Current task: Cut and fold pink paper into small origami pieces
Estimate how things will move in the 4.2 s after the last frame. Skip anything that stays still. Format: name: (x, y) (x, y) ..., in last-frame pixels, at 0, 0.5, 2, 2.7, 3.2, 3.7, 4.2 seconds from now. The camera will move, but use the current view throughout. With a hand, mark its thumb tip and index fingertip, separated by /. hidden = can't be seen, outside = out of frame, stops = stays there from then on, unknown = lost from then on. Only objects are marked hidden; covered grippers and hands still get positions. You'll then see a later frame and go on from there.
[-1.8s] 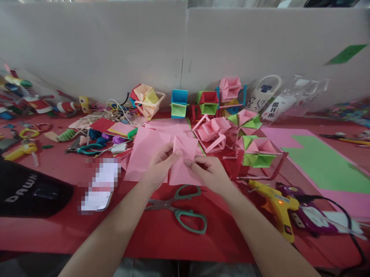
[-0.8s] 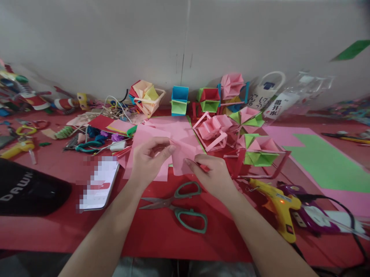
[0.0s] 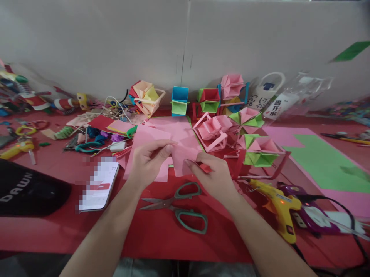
large pink paper sheet: (183, 157) (183, 159) (190, 166) (179, 162) (177, 167) stops
left hand: (172, 147)/(175, 145) (180, 153)/(176, 149) (187, 160)/(181, 164) (174, 144)/(174, 150) (179, 150)/(170, 161) (176, 149)/(168, 160) (180, 152)/(170, 163)

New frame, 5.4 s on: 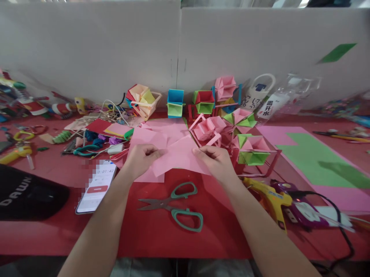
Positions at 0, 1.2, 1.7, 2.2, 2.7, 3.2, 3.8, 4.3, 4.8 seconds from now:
large pink paper sheet: (176, 158) (170, 163) (178, 168) (180, 167) (178, 162) (183, 159) (180, 160) (181, 155) (176, 158)
left hand: (167, 151)/(160, 159) (153, 149)/(153, 152) (169, 158)/(171, 159) (166, 160)/(169, 161) (156, 152)/(156, 155) (163, 143)/(161, 150) (157, 142)/(157, 147) (171, 155)/(169, 136) (166, 149)/(164, 142)
right hand: (194, 150)/(197, 159) (195, 153)/(196, 159) (188, 158)/(189, 164) (191, 156)/(188, 158) (199, 149)/(196, 153) (201, 145)/(199, 148) (197, 148)/(196, 154) (195, 148)/(197, 149) (191, 151)/(193, 153)

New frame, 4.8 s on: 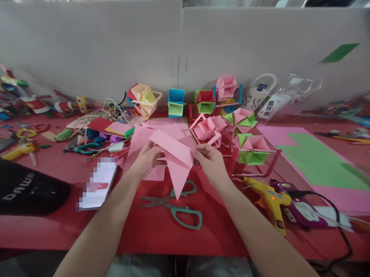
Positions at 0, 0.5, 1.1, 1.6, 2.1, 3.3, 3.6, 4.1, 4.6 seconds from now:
large pink paper sheet: (176, 156) (165, 171) (176, 171) (164, 167) (160, 148) (178, 173) (174, 168) (169, 164) (163, 154)
left hand: (166, 148)/(164, 141) (171, 163)/(179, 151) (169, 144)/(175, 147) (163, 145)/(160, 144) (143, 133)/(140, 135) (181, 159)/(179, 164) (174, 154)/(173, 157) (162, 150)/(161, 151) (149, 142)/(147, 141)
right hand: (191, 149)/(193, 152) (179, 158)/(182, 168) (184, 160)/(186, 166) (184, 166)/(184, 170) (191, 149)/(191, 155) (185, 162)/(184, 166) (187, 162)/(185, 166) (186, 165)/(187, 168) (194, 159)/(194, 161)

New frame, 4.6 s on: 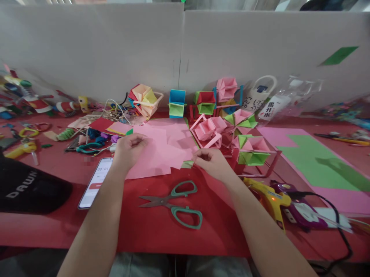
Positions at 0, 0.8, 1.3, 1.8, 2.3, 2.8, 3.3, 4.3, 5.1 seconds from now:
large pink paper sheet: (164, 154) (200, 169) (178, 172) (174, 178) (172, 179) (172, 180) (175, 173) (172, 167) (171, 166)
left hand: (150, 142)/(148, 141) (177, 156)/(175, 159) (177, 150)/(184, 159) (177, 153)/(178, 157) (178, 153)/(178, 159) (177, 154)/(177, 157) (173, 158)/(180, 155) (172, 161)/(177, 149) (173, 160)/(177, 149)
right hand: (194, 159)/(194, 162) (203, 145)/(204, 155) (189, 151)/(195, 163) (188, 154)/(188, 158) (187, 152)/(190, 162) (188, 152)/(193, 163) (189, 147)/(193, 157) (186, 154)/(182, 147) (187, 155)/(183, 156)

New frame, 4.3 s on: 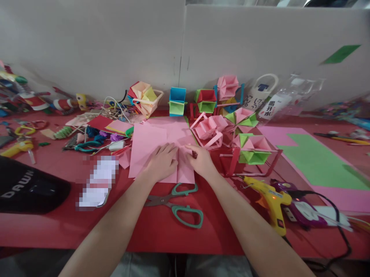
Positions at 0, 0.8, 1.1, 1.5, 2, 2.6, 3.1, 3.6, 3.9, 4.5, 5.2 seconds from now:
large pink paper sheet: (172, 165) (172, 164) (172, 164) (172, 165) (172, 165) (172, 165) (171, 163) (171, 162) (169, 159) (168, 158) (165, 157)
right hand: (187, 153)/(183, 146) (188, 153)/(183, 155) (187, 153)/(184, 155) (187, 156)/(183, 156) (187, 158)/(182, 161) (188, 160)/(183, 155) (187, 157)/(182, 157) (186, 158)/(185, 153) (187, 158)/(183, 153) stops

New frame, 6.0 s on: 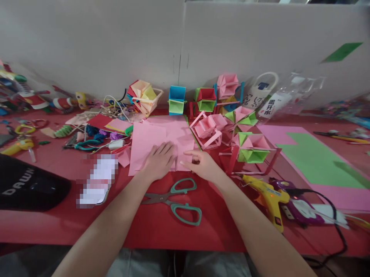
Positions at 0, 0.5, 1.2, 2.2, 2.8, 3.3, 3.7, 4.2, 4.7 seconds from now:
large pink paper sheet: (161, 156) (160, 156) (158, 155) (148, 137) (140, 137) (145, 132) stops
small pink paper rectangle: (184, 154) (187, 155) (184, 153) (177, 146) stops
green-handled scissors: (168, 198) (168, 198) (168, 198) (168, 199) (186, 160) (196, 146) (188, 149) (192, 145) (185, 154)
left hand: (173, 157)/(174, 146) (174, 158)/(175, 146) (168, 159)/(161, 150) (145, 131)/(138, 141) (129, 125)/(126, 137) (139, 133)/(140, 129) unknown
right hand: (184, 163)/(182, 154) (191, 167)/(184, 154) (188, 156)/(188, 150) (183, 210)/(182, 195) (189, 167)/(189, 158) (194, 148)/(191, 151) (187, 156)/(185, 152) (185, 150)/(190, 151) (176, 166)/(183, 163)

